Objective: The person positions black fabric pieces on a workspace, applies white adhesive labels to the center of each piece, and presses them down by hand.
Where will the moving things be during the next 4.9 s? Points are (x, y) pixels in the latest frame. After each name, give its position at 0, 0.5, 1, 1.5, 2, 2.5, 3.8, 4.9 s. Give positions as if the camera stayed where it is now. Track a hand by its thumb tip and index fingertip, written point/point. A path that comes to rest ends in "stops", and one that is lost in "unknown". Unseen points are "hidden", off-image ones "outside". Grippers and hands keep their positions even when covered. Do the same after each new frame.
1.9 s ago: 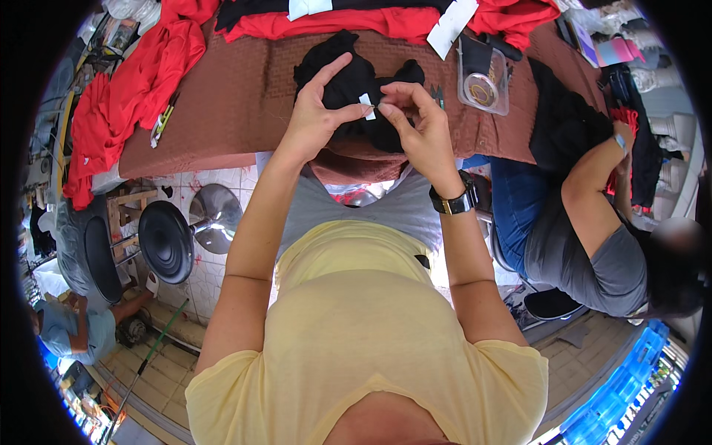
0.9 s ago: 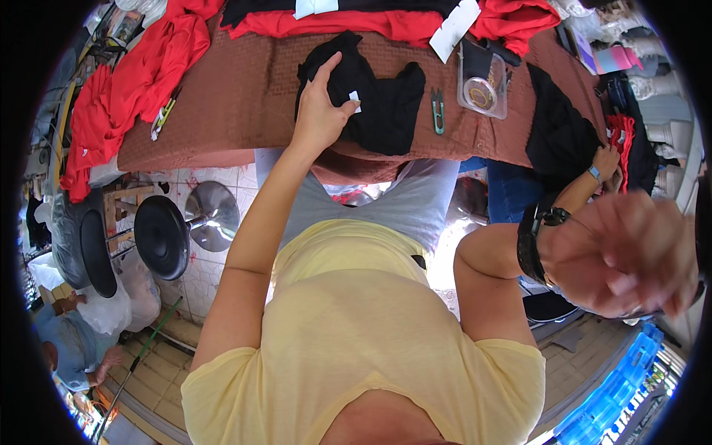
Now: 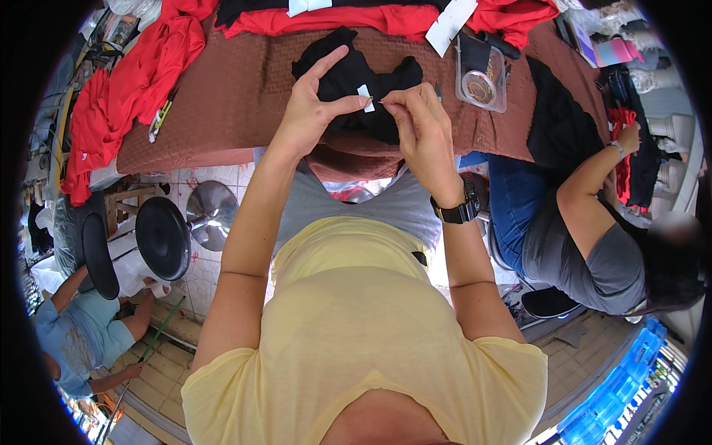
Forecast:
small white label: (365, 98) (366, 98) (367, 99) (365, 100) (367, 98) (344, 95) (362, 96) (366, 97)
left hand: (367, 105)/(349, 54) (364, 104)/(350, 51) (366, 105)/(352, 53) (367, 106)/(353, 55) (368, 102)/(348, 47) (346, 100)/(329, 53) (364, 102)/(347, 53) (368, 102)/(347, 50)
right hand: (393, 106)/(387, 97) (390, 107)/(385, 98) (387, 106)/(385, 100) (384, 107)/(382, 103) (376, 96)/(372, 89) (655, 244)/(678, 249) (382, 104)/(379, 93) (383, 99)/(379, 88)

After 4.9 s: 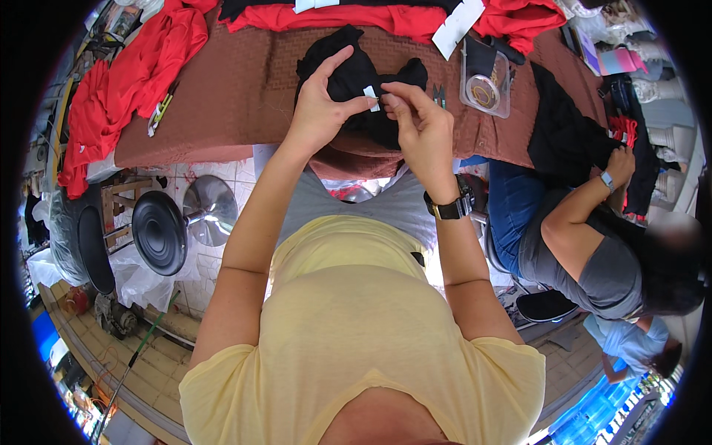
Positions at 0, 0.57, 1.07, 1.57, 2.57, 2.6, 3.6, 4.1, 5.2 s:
left hand: (373, 103)/(354, 50) (365, 102)/(351, 48) (367, 97)/(348, 44) (367, 96)/(349, 41) (368, 96)/(357, 36) (369, 96)/(359, 36) (326, 55)/(331, 49) (325, 81)/(345, 83) (369, 108)/(359, 98)
right hand: (389, 101)/(385, 90) (494, 50)/(497, 43) (417, 105)/(421, 91) (386, 106)/(386, 97) (386, 104)/(385, 94) (386, 104)/(385, 93) (363, 26)/(360, 19) (338, 167)/(346, 142) (658, 240)/(660, 201)

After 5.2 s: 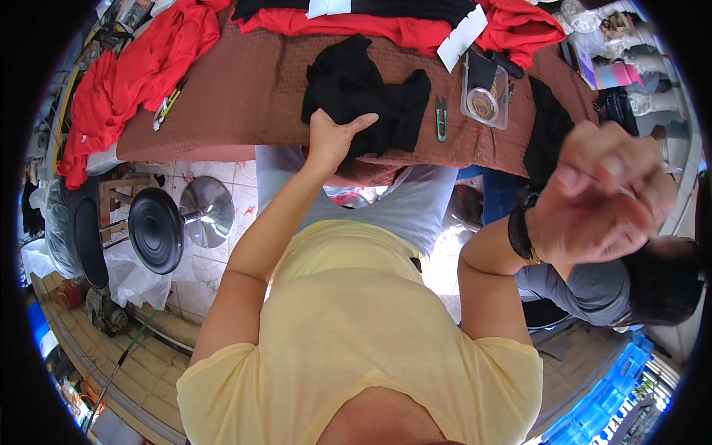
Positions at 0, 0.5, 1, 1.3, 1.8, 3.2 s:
threaded sewing needle: hidden hidden hidden (404, 108) (380, 101) (394, 86)
left hand: (375, 115)/(365, 105) (365, 105)/(360, 93) (369, 95)/(368, 89) (364, 88)/(370, 86) (368, 92)/(371, 89) (366, 81)/(375, 79)
right hand: (644, 228)/(644, 191) (598, 365)/(649, 336) (611, 385)/(633, 358) (423, 110)/(425, 99) (388, 103)/(398, 104) (404, 97)/(404, 89)

